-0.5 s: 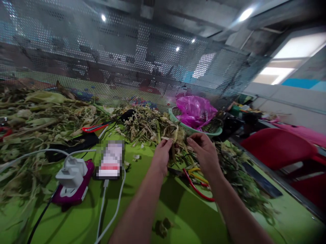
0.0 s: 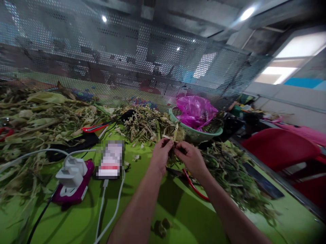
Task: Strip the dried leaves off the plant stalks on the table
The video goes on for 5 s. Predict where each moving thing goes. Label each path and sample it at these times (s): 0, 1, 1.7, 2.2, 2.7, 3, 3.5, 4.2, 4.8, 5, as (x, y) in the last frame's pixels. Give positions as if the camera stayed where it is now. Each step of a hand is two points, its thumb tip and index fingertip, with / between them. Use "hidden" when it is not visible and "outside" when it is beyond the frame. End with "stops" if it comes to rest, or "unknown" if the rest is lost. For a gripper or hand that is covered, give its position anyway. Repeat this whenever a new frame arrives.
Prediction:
pale dried plant stalk with leaves: (173, 141) (176, 143) (176, 144) (177, 143) (182, 145) (184, 146) (177, 141) (176, 143) (178, 144) (179, 145)
left hand: (175, 141)/(173, 141) (176, 142)/(176, 143) (175, 139)/(173, 149) (177, 141)/(178, 146) (183, 146)/(184, 151) (187, 149)/(185, 155) (178, 142)/(178, 143) (176, 141)/(172, 145) (179, 144)/(176, 144) (181, 147)/(176, 146)
right hand: (174, 149)/(177, 153) (179, 148)/(180, 144) (181, 147)/(178, 148) (182, 145)/(180, 145) (185, 144)/(184, 145) (185, 142)/(185, 144) (184, 144)/(185, 150) (180, 145)/(183, 151) (182, 146)/(179, 147) (183, 145)/(180, 145)

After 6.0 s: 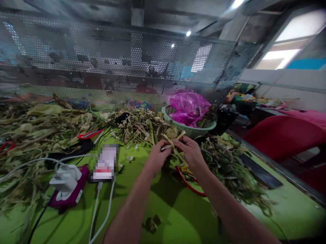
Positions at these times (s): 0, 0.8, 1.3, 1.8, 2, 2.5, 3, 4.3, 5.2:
left hand: (174, 149)/(173, 147) (173, 148)/(170, 145) (169, 145)/(167, 145) (168, 147)/(166, 146) (167, 147)/(165, 147) (171, 146)/(169, 144) (175, 149)/(170, 145) (173, 147)/(166, 143) (172, 150)/(168, 148)
right hand: (175, 140)/(176, 144) (173, 146)/(174, 147) (172, 147)/(172, 148) (171, 149)/(171, 149) (170, 149)/(171, 149) (174, 143)/(174, 143) (177, 141)/(177, 144) (174, 144)/(172, 145) (173, 144)/(173, 146)

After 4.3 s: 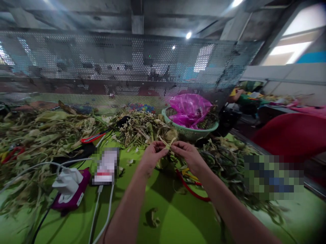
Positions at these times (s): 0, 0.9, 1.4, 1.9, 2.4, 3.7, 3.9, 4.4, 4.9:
left hand: (171, 149)/(165, 145) (171, 153)/(166, 151) (168, 149)/(164, 148) (161, 142)/(165, 146) (166, 147)/(162, 148) (168, 151)/(164, 151) (168, 152)/(168, 150) (164, 154)/(168, 151) (168, 151)/(168, 149)
right hand: (172, 146)/(171, 148) (171, 146)/(172, 148) (170, 148)/(171, 151) (170, 147)/(171, 149) (167, 150)/(169, 150) (170, 148)/(170, 148) (172, 147)/(171, 146) (168, 154)/(169, 147) (170, 153)/(168, 146)

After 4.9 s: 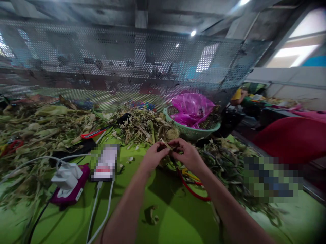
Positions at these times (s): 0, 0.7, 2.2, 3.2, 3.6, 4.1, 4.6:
pale dried plant stalk with leaves: (169, 147) (170, 150) (165, 144) (164, 142) (163, 141) (164, 146) (165, 145)
left hand: (169, 150)/(169, 147) (173, 151)/(172, 152) (165, 144)/(164, 144) (164, 144)/(163, 143) (158, 139)/(162, 140) (164, 142)/(164, 146) (168, 146)/(167, 146)
right hand: (171, 152)/(169, 145) (173, 147)/(173, 142) (167, 150)/(167, 151) (169, 147)/(172, 149) (172, 147)/(169, 144) (167, 153)/(163, 153) (172, 148)/(170, 148)

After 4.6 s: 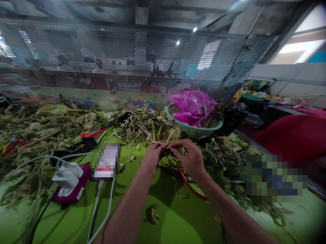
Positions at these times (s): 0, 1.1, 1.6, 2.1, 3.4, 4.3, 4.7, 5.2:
left hand: (169, 145)/(168, 145) (167, 146)/(165, 143) (176, 150)/(174, 148) (169, 145)/(169, 145) (167, 145)/(166, 146) (176, 153)/(175, 155) (174, 150)/(177, 149) (171, 151)/(169, 150)
right hand: (173, 147)/(172, 147) (171, 148)/(172, 151) (176, 142)/(176, 145) (172, 146)/(172, 145) (166, 151)/(167, 150) (172, 146)/(177, 146) (174, 144)/(173, 144) (172, 148)/(169, 148)

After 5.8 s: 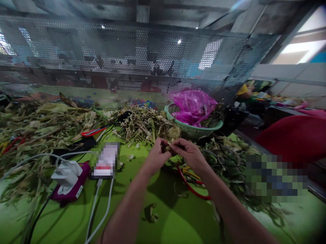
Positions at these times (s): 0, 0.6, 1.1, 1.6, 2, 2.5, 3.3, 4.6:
left hand: (172, 152)/(168, 145) (165, 151)/(168, 147) (166, 152)/(166, 148) (170, 149)/(167, 146) stops
right hand: (172, 147)/(172, 148) (173, 146)/(173, 146) (172, 147)/(172, 149) (174, 147)/(175, 150) (175, 150)/(176, 153) (175, 152)/(176, 155) (175, 148)/(173, 147) (177, 149)/(172, 149)

